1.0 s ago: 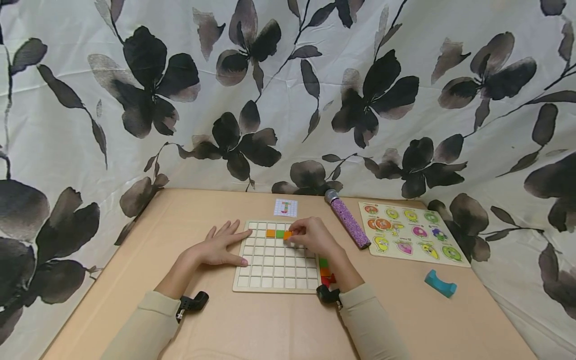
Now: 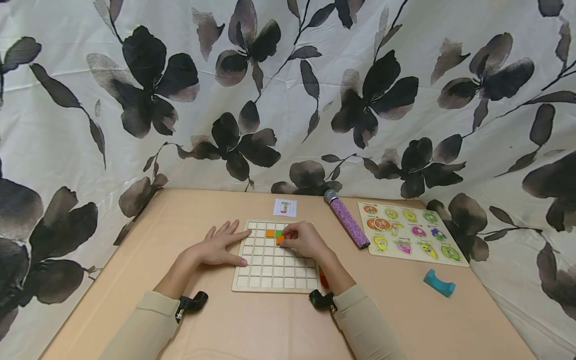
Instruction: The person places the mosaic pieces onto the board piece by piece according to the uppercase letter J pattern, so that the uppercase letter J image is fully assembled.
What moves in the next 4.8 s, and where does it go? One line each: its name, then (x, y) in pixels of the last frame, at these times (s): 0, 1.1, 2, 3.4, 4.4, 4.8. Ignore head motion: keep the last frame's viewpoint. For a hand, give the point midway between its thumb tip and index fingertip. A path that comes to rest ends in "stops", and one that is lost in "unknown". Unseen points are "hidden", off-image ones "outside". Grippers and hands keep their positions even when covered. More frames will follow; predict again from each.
right hand: (279, 242) (278, 244) (278, 243) (307, 239) (319, 259) (319, 263)

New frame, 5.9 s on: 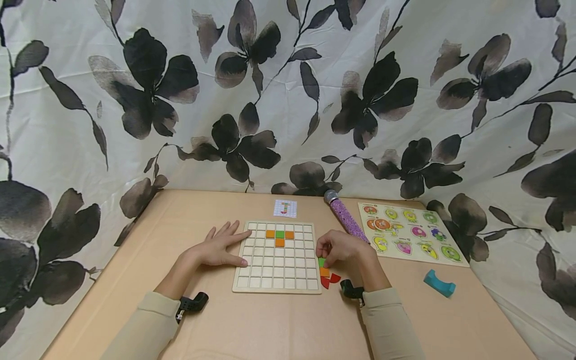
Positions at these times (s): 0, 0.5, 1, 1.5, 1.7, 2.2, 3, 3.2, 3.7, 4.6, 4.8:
green square mosaic tile: (321, 263) (322, 263) (322, 263) (321, 262) (321, 261) (321, 256) (315, 244) (312, 243) (305, 242) (286, 242) (284, 243)
right hand: (320, 264) (320, 264) (321, 264) (321, 264) (319, 262) (319, 257) (314, 244) (311, 243) (304, 244) (285, 244) (283, 245)

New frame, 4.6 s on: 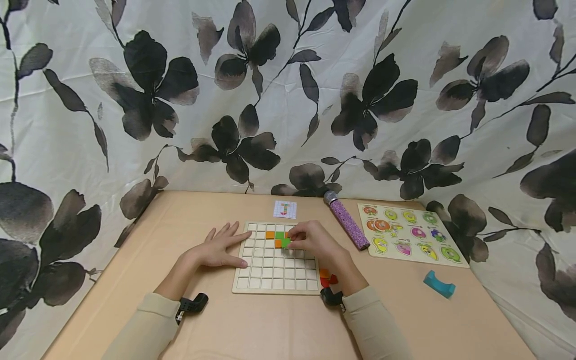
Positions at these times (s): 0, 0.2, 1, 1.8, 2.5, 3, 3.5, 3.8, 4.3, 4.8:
green square mosaic tile: (286, 243) (284, 244) (281, 249) stops
right hand: (285, 245) (283, 246) (279, 253) (279, 255) (278, 257) (279, 255) (287, 245) (292, 245) (304, 245) (316, 256)

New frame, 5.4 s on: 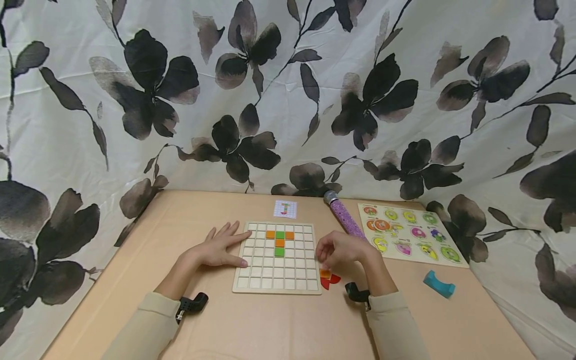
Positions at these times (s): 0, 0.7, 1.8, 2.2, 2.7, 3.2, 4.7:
orange square mosaic tile: (325, 273) (323, 271) (324, 268) (326, 262) (324, 257) (322, 255) (298, 246)
right hand: (318, 265) (322, 274) (323, 271) (324, 264) (322, 259) (319, 255) (296, 249)

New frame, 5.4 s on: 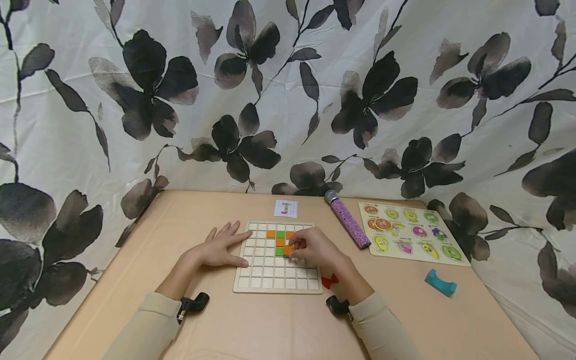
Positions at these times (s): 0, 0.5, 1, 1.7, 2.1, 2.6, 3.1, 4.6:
orange square mosaic tile: (288, 250) (282, 256) (279, 260) stops
right hand: (287, 254) (281, 260) (279, 264) (279, 266) (279, 266) (278, 266) (280, 259) (315, 252)

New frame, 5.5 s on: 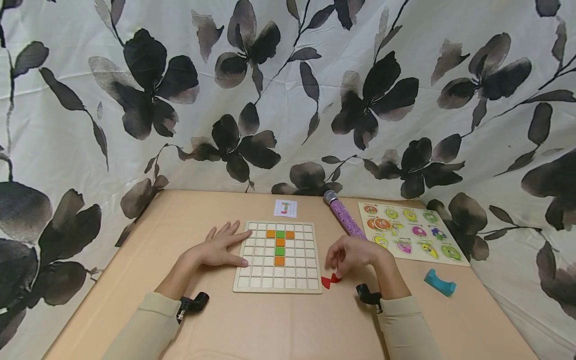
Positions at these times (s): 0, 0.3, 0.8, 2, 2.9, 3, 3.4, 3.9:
red quarter-circle mosaic piece: (335, 278) (333, 278) (333, 277) (332, 274) (331, 268) (332, 267) (332, 265) (322, 256)
right hand: (331, 274) (332, 278) (332, 279) (330, 276) (331, 268) (331, 268) (330, 265) (321, 256)

